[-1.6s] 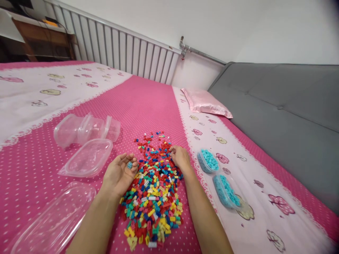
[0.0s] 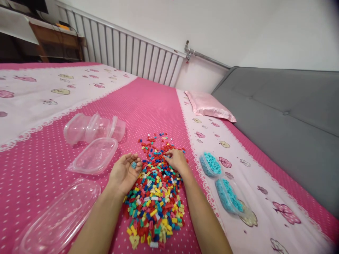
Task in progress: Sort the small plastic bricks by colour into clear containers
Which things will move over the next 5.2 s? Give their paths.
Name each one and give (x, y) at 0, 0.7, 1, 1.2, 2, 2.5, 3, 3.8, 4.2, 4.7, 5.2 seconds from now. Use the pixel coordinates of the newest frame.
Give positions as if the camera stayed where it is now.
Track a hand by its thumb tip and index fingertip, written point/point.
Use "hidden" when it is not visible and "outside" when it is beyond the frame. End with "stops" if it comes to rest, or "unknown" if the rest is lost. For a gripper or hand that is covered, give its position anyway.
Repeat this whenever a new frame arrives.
handful of light blue bricks: (134, 165) (134, 165) (147, 167) (140, 171) (123, 161) (122, 160) (123, 159) hidden hidden hidden hidden
left hand: (133, 157)/(135, 156) (134, 157)/(136, 155) (144, 158)/(151, 154) (141, 159)/(144, 159) (125, 147)/(129, 155) (124, 148)/(127, 156) (125, 148)/(128, 156) (141, 164)/(140, 175) (144, 166)/(138, 178) (140, 164)/(140, 171) (136, 162)/(136, 167)
right hand: (166, 158)/(164, 154) (167, 155)/(166, 154) (154, 163)/(151, 158) (167, 154)/(168, 134) (184, 149)/(180, 141) (158, 167)/(150, 168) (173, 150)/(166, 146) (176, 152)/(169, 149) (180, 152)/(175, 150) (157, 167)/(147, 168) (164, 153)/(158, 149)

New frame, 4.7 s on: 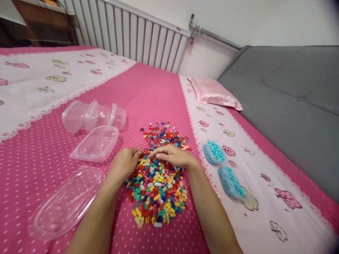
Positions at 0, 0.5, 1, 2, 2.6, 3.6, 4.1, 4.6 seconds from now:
left hand: (141, 152)/(142, 158) (137, 150)/(138, 155) (134, 150)/(135, 155) (127, 149)/(130, 153) (127, 148)/(131, 150) (124, 146)/(128, 146) (125, 146)/(129, 147) (127, 147)/(130, 148)
right hand: (158, 155)/(149, 156) (166, 141)/(159, 137) (157, 159)/(149, 162) (137, 160)/(127, 155) (160, 135)/(155, 131) (149, 117)/(153, 113) (153, 114)/(151, 113) (158, 117)/(156, 117)

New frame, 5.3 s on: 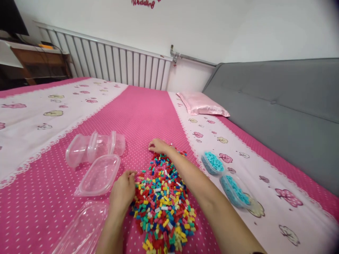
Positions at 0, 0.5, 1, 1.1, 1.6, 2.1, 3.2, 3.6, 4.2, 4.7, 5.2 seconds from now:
handful of light blue bricks: hidden hidden hidden hidden hidden hidden (157, 186) (137, 187) (134, 186) (132, 188) (131, 188)
pile of multicoloured bricks: (163, 199) (163, 198) (164, 198) (164, 198) (165, 197) (165, 199) (174, 201) (174, 201) (168, 200) stops
left hand: (133, 173)/(135, 173) (133, 173)/(136, 173) (134, 172)/(137, 173) (134, 173)/(137, 173) (137, 171)/(140, 172) (148, 169)/(149, 170) (158, 173)/(164, 174) (137, 169)/(140, 173) (135, 169)/(138, 173) (133, 169)/(134, 174) (133, 169)/(134, 173)
right hand: (150, 149)/(149, 150) (175, 139)/(171, 140) (187, 145)/(184, 143) (185, 146)/(182, 145) (192, 158)/(189, 155) (185, 170)/(181, 165) (185, 163)/(180, 156) (186, 165)/(179, 160) (179, 163)/(181, 153) (181, 165)/(175, 163) (178, 172)/(168, 172)

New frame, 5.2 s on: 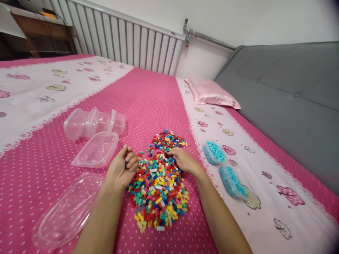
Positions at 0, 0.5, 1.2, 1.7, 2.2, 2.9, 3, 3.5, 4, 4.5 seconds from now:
left hand: (129, 147)/(129, 151) (129, 147)/(129, 151) (128, 147)/(128, 151) (135, 155)/(136, 154) (141, 157)/(144, 154) (147, 158)/(145, 166) (146, 159)/(143, 168) (147, 160)/(141, 169) (138, 157)/(139, 157) (141, 168)/(139, 168)
right hand: (175, 156)/(165, 155) (175, 146)/(168, 142) (170, 150)/(162, 146) (189, 150)/(190, 139) (173, 150)/(175, 140) (172, 157)/(168, 158) (170, 158)/(164, 158) (165, 147)/(157, 143) (162, 148)/(154, 143) (187, 176)/(187, 159)

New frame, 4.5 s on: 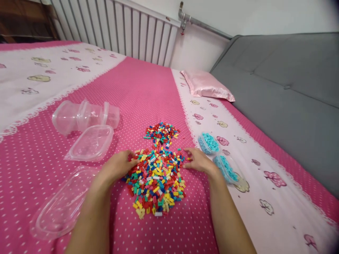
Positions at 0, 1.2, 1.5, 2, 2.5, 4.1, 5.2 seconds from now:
handful of mixed bricks: hidden (177, 148) (184, 138) hidden hidden hidden hidden
left hand: (137, 160)/(135, 161) (149, 163)/(148, 167) (147, 160)/(150, 159) (146, 158)/(145, 153) (149, 167)/(144, 159) (140, 141)/(144, 147) outside/(135, 213)
right hand: (183, 166)/(183, 151) (183, 156)/(177, 141) (189, 141)/(186, 130) (197, 130)/(190, 126) (162, 164)/(162, 146) (177, 123)/(178, 122) (208, 211)/(206, 211)

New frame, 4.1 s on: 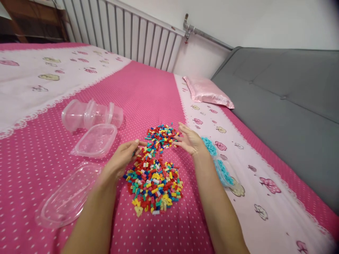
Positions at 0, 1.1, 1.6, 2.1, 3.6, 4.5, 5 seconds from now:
pile of multicoloured bricks: (155, 176) (155, 176) (155, 176) (160, 178) (162, 172) (166, 171) (161, 170)
left hand: (143, 141)/(146, 146) (130, 250)/(138, 202) (125, 231)/(119, 202) (152, 221)/(135, 173) (146, 181)/(147, 176) (162, 184)/(157, 160) (159, 151)/(159, 145)
right hand: (178, 126)/(179, 124) (203, 208)/(202, 207) (248, 153)/(233, 154) (168, 221)/(179, 165) (194, 157)/(188, 151) (179, 149)/(177, 147) (177, 152)/(173, 146)

